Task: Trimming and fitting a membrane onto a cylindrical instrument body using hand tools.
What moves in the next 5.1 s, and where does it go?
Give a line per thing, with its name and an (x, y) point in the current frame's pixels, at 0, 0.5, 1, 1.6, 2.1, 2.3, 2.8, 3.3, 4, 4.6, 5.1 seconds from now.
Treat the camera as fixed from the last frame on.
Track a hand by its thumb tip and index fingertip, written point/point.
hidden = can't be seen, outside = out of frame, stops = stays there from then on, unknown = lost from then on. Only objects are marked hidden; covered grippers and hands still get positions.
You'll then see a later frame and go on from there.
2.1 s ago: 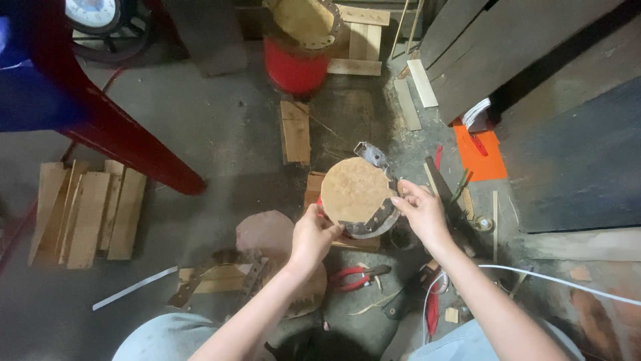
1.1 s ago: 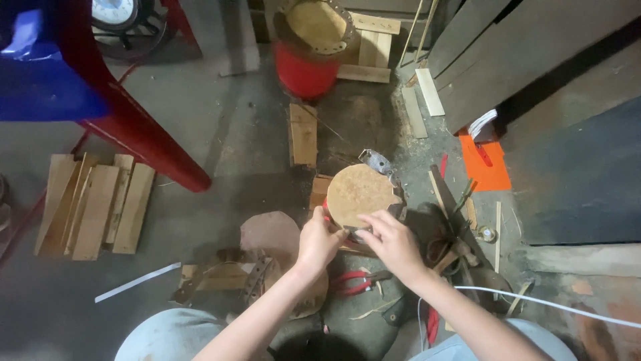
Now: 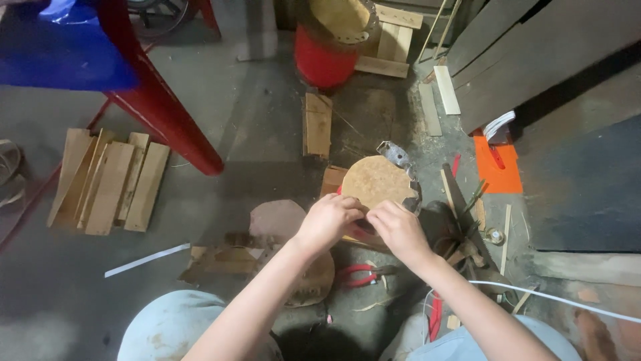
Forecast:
dark perforated strip of hide trim: (411, 203) (410, 203) (411, 199) (426, 182) (421, 180) (425, 185) (426, 187) (427, 189) (423, 194) stops
left hand: (360, 234)/(360, 221) (350, 222)/(360, 215) (345, 223)/(363, 198) (351, 220)/(362, 218) (356, 218)/(357, 221) (355, 217)/(355, 222) (354, 223)/(357, 224) (355, 229)/(360, 223) (357, 236)/(359, 220) (351, 227)/(357, 217) (352, 224)/(356, 216)
right hand: (369, 217)/(366, 218) (371, 216)/(369, 219) (378, 211)/(377, 215) (422, 192)/(419, 191) (416, 200)/(412, 201) (406, 206)/(404, 209) (368, 219)/(368, 219) (372, 216)/(371, 217) (380, 201)/(374, 204) (376, 224)/(374, 223) (374, 224)/(372, 225)

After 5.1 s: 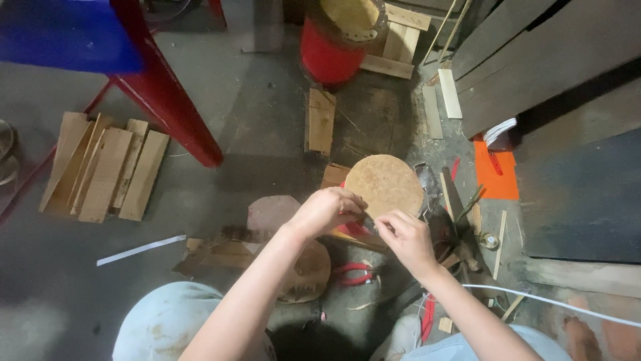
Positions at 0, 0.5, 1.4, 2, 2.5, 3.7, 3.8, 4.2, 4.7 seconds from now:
dark perforated strip of hide trim: (429, 196) (429, 196) (379, 225) (392, 236) (397, 242) (403, 225) (404, 225) (424, 208) (422, 204)
right hand: (377, 222)/(375, 224) (375, 221)/(372, 222) (383, 220)/(379, 217) (416, 251)/(406, 249) (431, 245)/(424, 241) (415, 217)/(412, 217) (409, 220)/(411, 217) (378, 224)/(378, 224) (371, 221)/(368, 221)

